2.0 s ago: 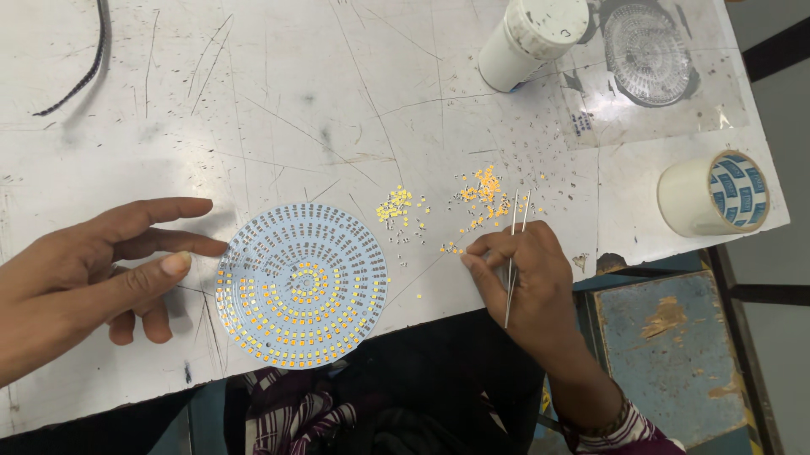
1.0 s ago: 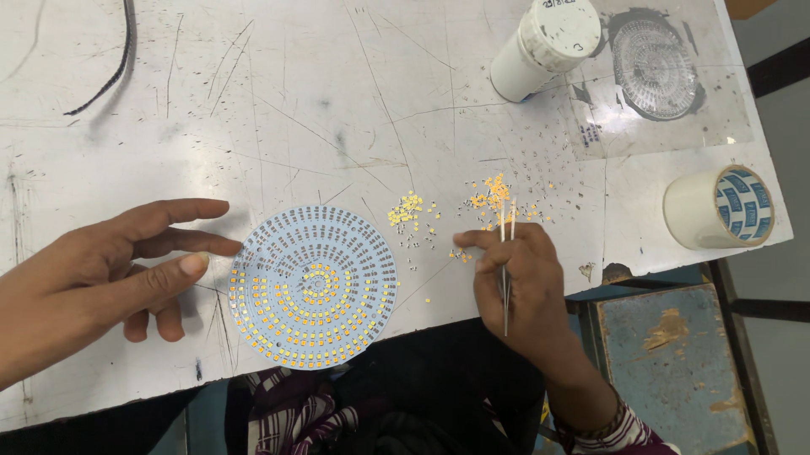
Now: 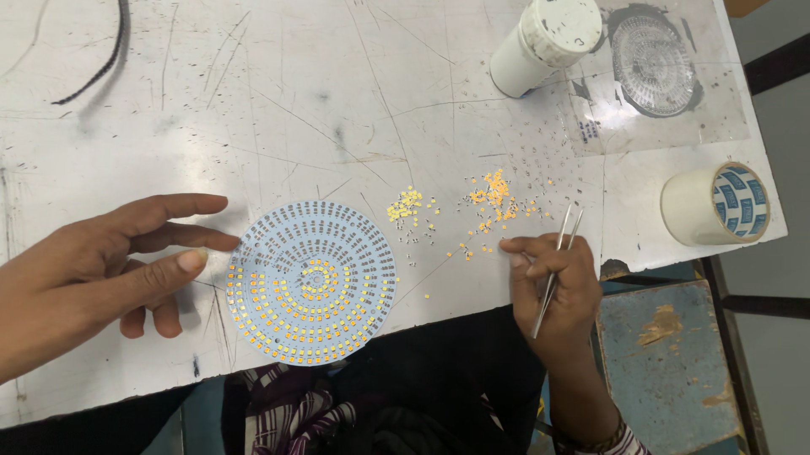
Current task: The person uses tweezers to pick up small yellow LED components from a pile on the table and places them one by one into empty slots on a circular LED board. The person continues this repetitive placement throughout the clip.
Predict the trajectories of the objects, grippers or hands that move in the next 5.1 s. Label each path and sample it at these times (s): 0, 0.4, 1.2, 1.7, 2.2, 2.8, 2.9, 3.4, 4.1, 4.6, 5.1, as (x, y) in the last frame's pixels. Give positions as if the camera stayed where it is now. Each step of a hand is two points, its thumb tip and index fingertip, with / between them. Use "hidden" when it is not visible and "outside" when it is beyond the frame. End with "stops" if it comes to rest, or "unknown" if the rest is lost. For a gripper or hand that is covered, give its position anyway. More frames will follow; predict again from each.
metal tweezers: (556, 269) (496, 253) (458, 250) (489, 244) (458, 242) (498, 236) (494, 244) (501, 252) (507, 225) (493, 235) (492, 228)
left hand: (217, 242)/(204, 211) (219, 247)/(207, 212) (228, 253)/(211, 219) stops
right hand: (516, 257)/(533, 267) (473, 249)/(475, 249) (432, 250)/(442, 257) (460, 233)/(473, 247) (435, 236)/(443, 245) (474, 229)/(482, 243) (477, 238)/(479, 247) (479, 244)/(479, 258) (466, 229)/(486, 230) (454, 239)/(476, 243) (461, 221)/(481, 236)

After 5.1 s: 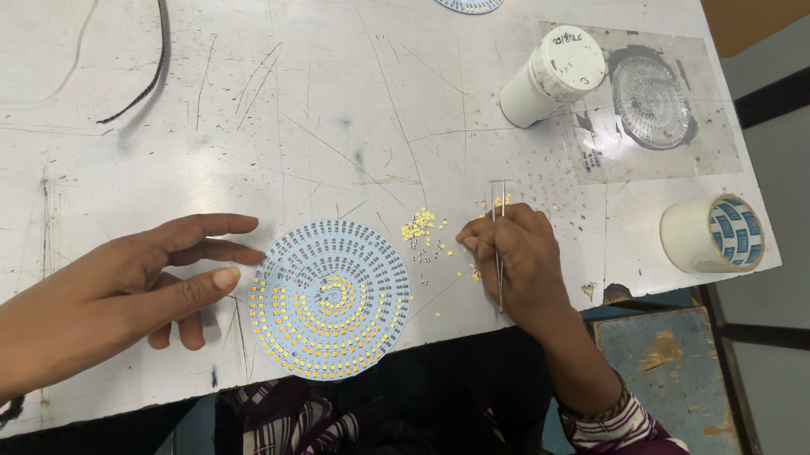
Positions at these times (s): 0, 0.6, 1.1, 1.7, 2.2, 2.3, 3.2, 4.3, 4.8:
metal tweezers: (499, 248) (517, 262) (495, 275) (481, 269) (478, 266) (490, 268) (467, 283) (496, 298) (512, 324)
right hand: (469, 240)/(489, 255) (497, 257)/(495, 264) (473, 265)/(479, 278) (453, 270)/(464, 275) (462, 265)/(466, 275) (471, 261)/(476, 277) (419, 291)/(450, 293) (478, 288)/(480, 304) (477, 325)/(492, 309)

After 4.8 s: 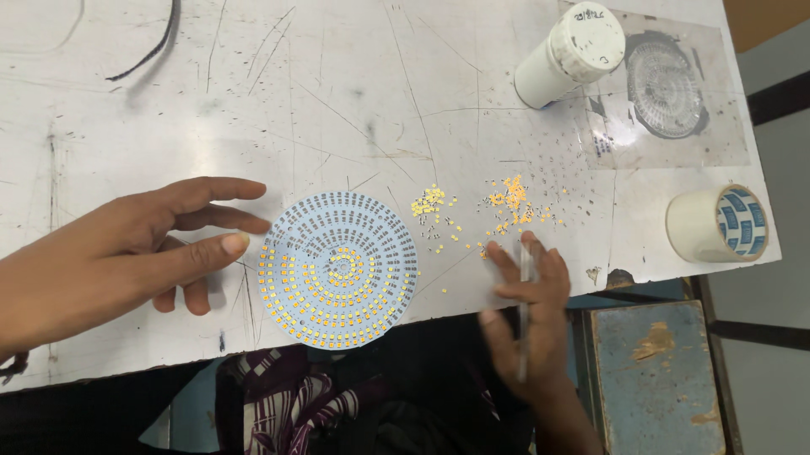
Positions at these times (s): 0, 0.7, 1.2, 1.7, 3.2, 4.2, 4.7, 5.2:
metal tweezers: (524, 307) (514, 268) (561, 274) (589, 284) (514, 300) (596, 277) (460, 220) (521, 235)
left hand: (261, 236)/(244, 196) (240, 241)/(254, 192) (238, 212)/(244, 169) (233, 202)/(233, 163) (241, 223)/(225, 187) (234, 248)/(216, 211) (222, 248)/(216, 208) (239, 248)/(227, 211)
right hand: (488, 307)/(505, 290) (466, 288)/(497, 253) (515, 246)/(532, 248) (581, 270)/(565, 254) (538, 285)/(508, 319) (570, 266)/(573, 245) (418, 206)/(458, 173) (519, 231)/(513, 218)

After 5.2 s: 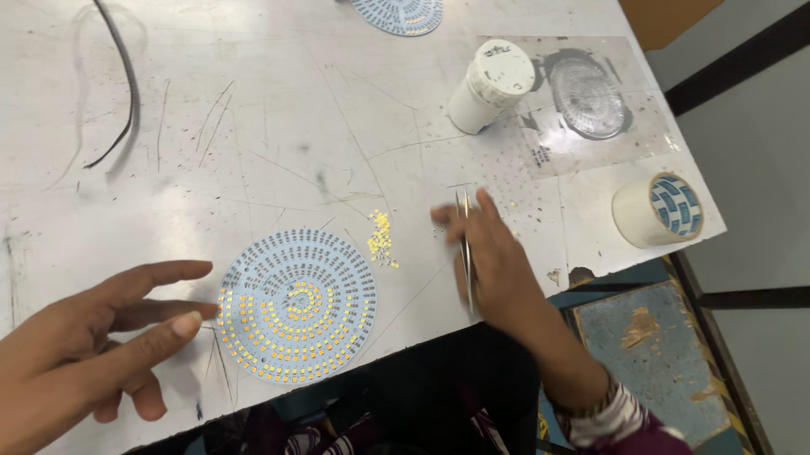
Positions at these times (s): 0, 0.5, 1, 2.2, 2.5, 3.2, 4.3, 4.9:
metal tweezers: (466, 250) (481, 278) (452, 270) (478, 259) (473, 257) (482, 280) (450, 278) (459, 277)
left hand: (202, 309)/(189, 276) (184, 296)/(175, 260) (181, 305)/(179, 265) (208, 309)/(201, 275) (199, 315)/(196, 276) (203, 315)/(202, 279) (202, 320)/(203, 281) (214, 321)/(208, 278)
right hand: (464, 247)/(455, 237) (444, 272)/(469, 265) (444, 259)/(439, 256) (438, 258)/(457, 249) (442, 254)/(460, 254) (447, 263)/(461, 266) (437, 273)/(435, 271) (425, 274)/(445, 273)

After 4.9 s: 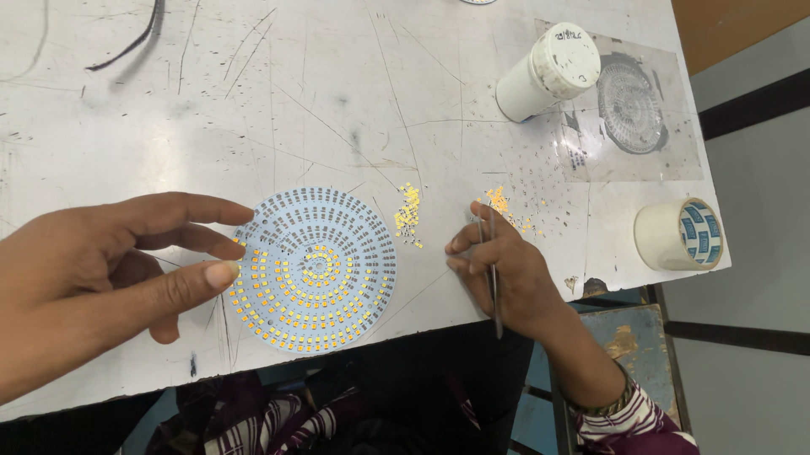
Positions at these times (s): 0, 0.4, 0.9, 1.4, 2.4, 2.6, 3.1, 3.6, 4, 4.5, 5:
metal tweezers: (492, 272) (484, 275) (588, 258) (593, 242) (563, 287) (516, 296) (470, 343) (486, 349) (476, 317) (461, 349) (473, 330)
round blue LED board: (313, 270) (313, 270) (313, 270) (313, 270) (313, 270) (313, 270) (313, 270) (305, 286) (308, 271) (294, 285) (294, 285)
pile of orange LED chips: (497, 201) (496, 206) (452, 231) stops
left hand: (231, 272)/(223, 224) (234, 269)/(224, 223) (231, 263)/(218, 201) (176, 268)/(186, 209) (211, 253)/(216, 198) (226, 241)/(230, 197) (221, 227)/(229, 191) (188, 236)/(193, 218) (185, 222)/(189, 210) (184, 218)/(202, 186) (178, 214)/(191, 191)
right hand: (454, 262)/(480, 265) (459, 269)/(473, 267) (547, 232)/(574, 226) (574, 196)/(571, 189) (582, 278)/(543, 243) (517, 280)/(494, 255) (441, 335)/(437, 317) (476, 344)/(466, 333) (477, 316)/(458, 303) (439, 339)/(445, 319) (452, 312)/(458, 303)

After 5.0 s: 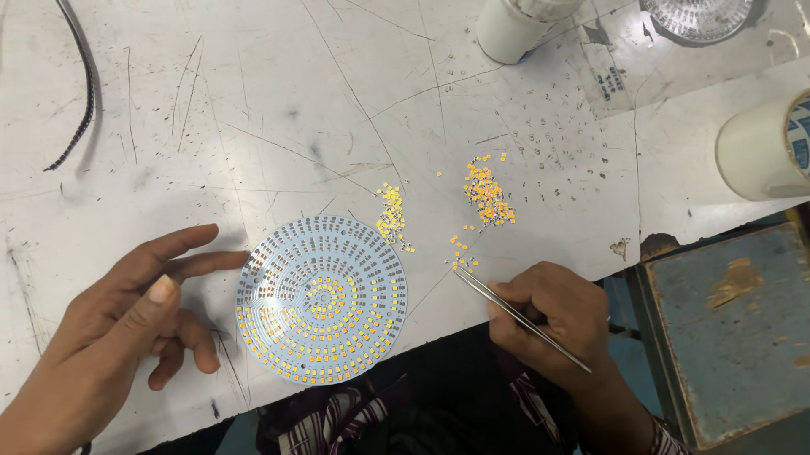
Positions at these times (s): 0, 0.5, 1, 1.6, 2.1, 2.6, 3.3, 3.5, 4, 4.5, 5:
metal tweezers: (523, 320) (525, 317) (519, 316) (453, 384) (464, 379) (520, 317) (518, 312) (517, 328) (469, 362) (533, 295) (524, 299)
right hand: (494, 302)/(499, 290) (492, 299)/(497, 287) (489, 299)/(496, 284) (425, 366)/(431, 356) (431, 361)/(442, 351) (491, 301)/(499, 289) (490, 298)/(500, 284) (482, 313)/(487, 296) (437, 350)/(444, 339) (502, 281)/(508, 268) (495, 284)/(502, 273)

